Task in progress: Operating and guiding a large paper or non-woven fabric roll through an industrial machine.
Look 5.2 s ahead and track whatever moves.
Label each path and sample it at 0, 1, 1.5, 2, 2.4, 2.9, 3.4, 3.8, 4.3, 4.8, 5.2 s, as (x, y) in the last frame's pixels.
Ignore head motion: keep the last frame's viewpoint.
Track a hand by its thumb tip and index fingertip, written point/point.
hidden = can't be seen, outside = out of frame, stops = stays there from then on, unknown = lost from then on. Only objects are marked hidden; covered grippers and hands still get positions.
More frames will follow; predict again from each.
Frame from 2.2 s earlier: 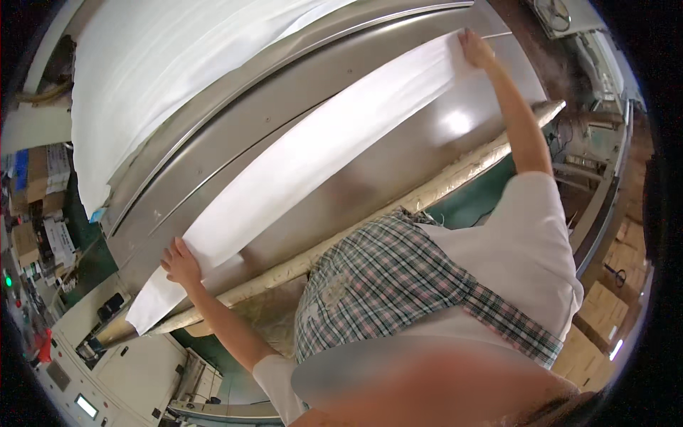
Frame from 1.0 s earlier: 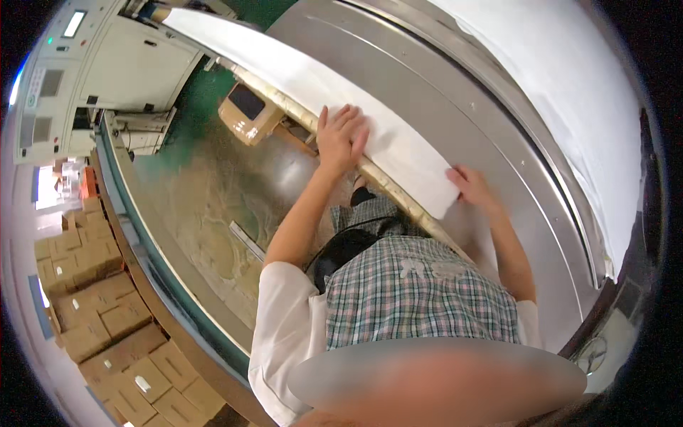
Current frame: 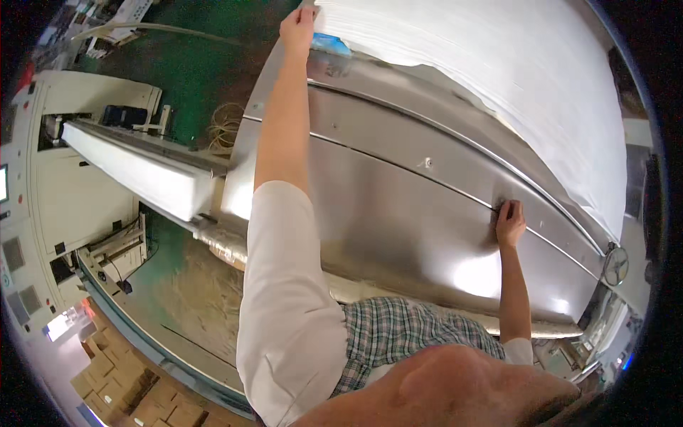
long stack of white folded tissue: (480, 75) (488, 96) (502, 115) (529, 140) (536, 153) (577, 175) (539, 270) (489, 298) (491, 261) (511, 256) (508, 249)
left hand: (313, 9)/(313, 11) (424, 83)/(422, 41) (407, 86)/(415, 46) (354, 75)/(359, 43) (320, 68)/(329, 43) (316, 33)/(314, 2) (288, 175)/(282, 142) (279, 241)/(281, 218) (293, 175)/(298, 157) (453, 245)/(461, 237) (473, 277)/(483, 266)
right hand: (509, 204)/(510, 206) (506, 171)/(506, 175) (489, 88)/(492, 87) (582, 210)/(589, 178) (599, 226)/(605, 214) (620, 241)/(628, 232) (594, 299)/(602, 289) (572, 315)/(577, 304) (580, 285)/(579, 281) (586, 252)/(585, 245) (521, 231)/(517, 215)

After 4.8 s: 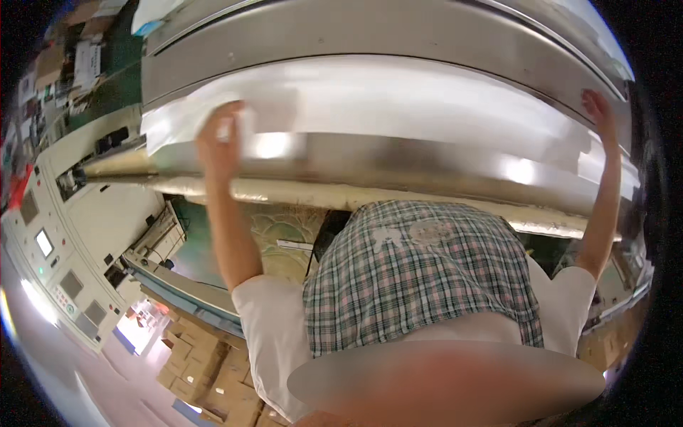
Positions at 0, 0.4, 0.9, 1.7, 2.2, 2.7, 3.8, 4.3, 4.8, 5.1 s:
long stack of white folded tissue: (390, 98) (368, 92) (310, 94) (265, 106) (280, 103) (262, 110) (438, 113) (484, 125) (315, 157) (230, 188)
left hand: (243, 111)/(247, 99) (316, 136)/(315, 119) (178, 103)/(168, 98) (157, 109)/(153, 110) (164, 119)/(149, 113) (178, 111)/(177, 112) (205, 108)/(198, 98) (231, 105)/(220, 101) (237, 158)/(226, 143) (241, 150)/(228, 142)
right hand: (594, 107)/(591, 98) (336, 56)/(345, 42) (330, 111)/(312, 109) (328, 117)/(306, 115) (333, 123)/(312, 118) (321, 125)/(297, 120) (572, 146)/(575, 132) (607, 141)/(610, 140) (523, 157)/(516, 133) (433, 137)/(429, 113)

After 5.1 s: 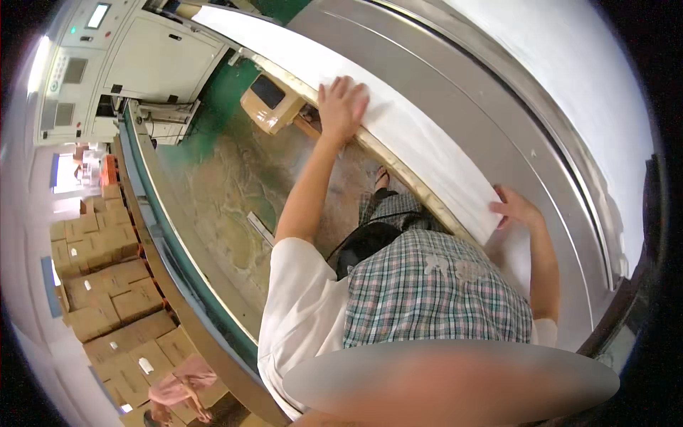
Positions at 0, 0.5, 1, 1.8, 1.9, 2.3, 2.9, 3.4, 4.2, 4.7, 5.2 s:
long stack of white folded tissue: (363, 107) (293, 46) outside outside outside outside outside hidden hidden hidden hidden
long stack of white folded tissue: hidden hidden hidden (486, 37) (487, 37) (491, 36) (515, 68) (542, 105) (562, 106) (522, 169) (469, 206)
left hand: (364, 100)/(360, 86) (361, 122)/(369, 111) outside outside outside (436, 2)/outside (414, 13)/outside (384, 5)/outside outside (320, 15)/outside (295, 69)/(303, 53)
right hand: (492, 206)/(493, 192) (420, 117)/(426, 114) (493, 111)/(497, 114) (495, 120)/(498, 122) (494, 119)/(498, 121) (492, 101)/(496, 106) (495, 28)/(503, 36) (598, 211)/(609, 184) (631, 253)/(642, 251) (590, 317)/(603, 310) (558, 347)/(570, 333)

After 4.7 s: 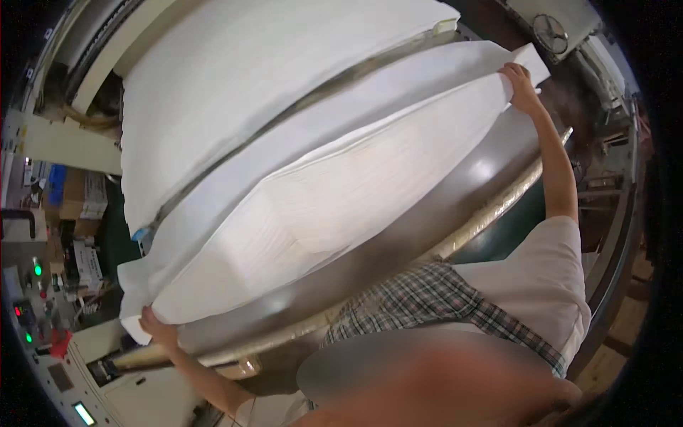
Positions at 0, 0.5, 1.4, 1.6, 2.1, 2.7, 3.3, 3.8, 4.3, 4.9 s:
long stack of white folded tissue: (326, 203) (351, 265) (324, 235) (316, 231) (283, 248) (255, 271) (305, 259) (348, 217) (367, 201) (338, 250)
left hand: (165, 308)/(148, 301) (204, 339)/(192, 328) (220, 288)/(217, 278) (302, 286)/(292, 271) (241, 296)/(231, 288) (182, 284)/(179, 280) (189, 307)/(189, 308) (209, 285)/(203, 287) (224, 284)/(215, 284) (224, 317)/(209, 310)
right hand: (511, 92)/(505, 71) (535, 133)/(523, 118) (462, 94)/(456, 89) (333, 173)/(331, 166) (261, 273)/(255, 272) (263, 281)/(256, 283) (342, 242)/(326, 230) (474, 119)/(468, 103) (496, 80)/(495, 81) (464, 139)/(456, 130)

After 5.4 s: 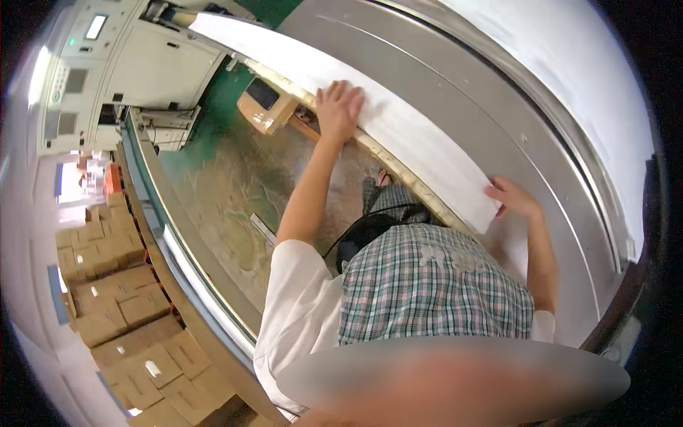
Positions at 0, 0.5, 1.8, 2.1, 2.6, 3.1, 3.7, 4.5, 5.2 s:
long stack of white folded tissue: (357, 107) (305, 70) outside outside outside outside outside hidden hidden
long stack of white folded tissue: hidden hidden (471, 14) (471, 14) (478, 24) (502, 53) (518, 72) (542, 100) (484, 148)
left hand: (357, 96)/(356, 86) (365, 110)/(365, 101) outside outside outside (428, 13)/outside outside outside (301, 15)/outside
right hand: (486, 190)/(487, 190) (415, 117)/(417, 123) (482, 99)/(485, 102) (483, 101)/(486, 104) (486, 104)/(490, 107) (437, 3)/outside (568, 104)/(578, 104) (621, 234)/(629, 226) (597, 327)/(610, 312)

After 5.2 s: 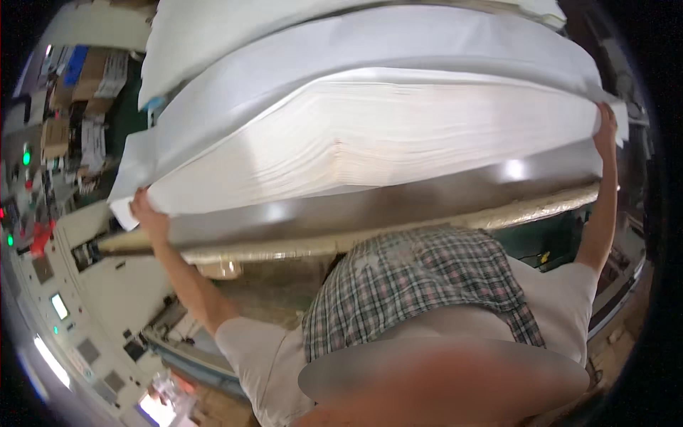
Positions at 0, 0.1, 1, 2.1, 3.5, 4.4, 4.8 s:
long stack of white folded tissue: (363, 133) (370, 161) (377, 171) (294, 156) (359, 154) (372, 152) (297, 197)
left hand: (156, 207)/(145, 188) (173, 216)/(166, 200) (197, 187)/(203, 178) (201, 199)/(189, 192) (195, 196)/(192, 195) (217, 198)/(205, 192) (228, 228)/(211, 221)
right hand: (603, 125)/(599, 102) (601, 147)/(599, 126) (578, 128)/(574, 125) (255, 179)/(245, 172) (487, 131)/(482, 112) (554, 103)/(560, 93) (475, 154)/(466, 138)

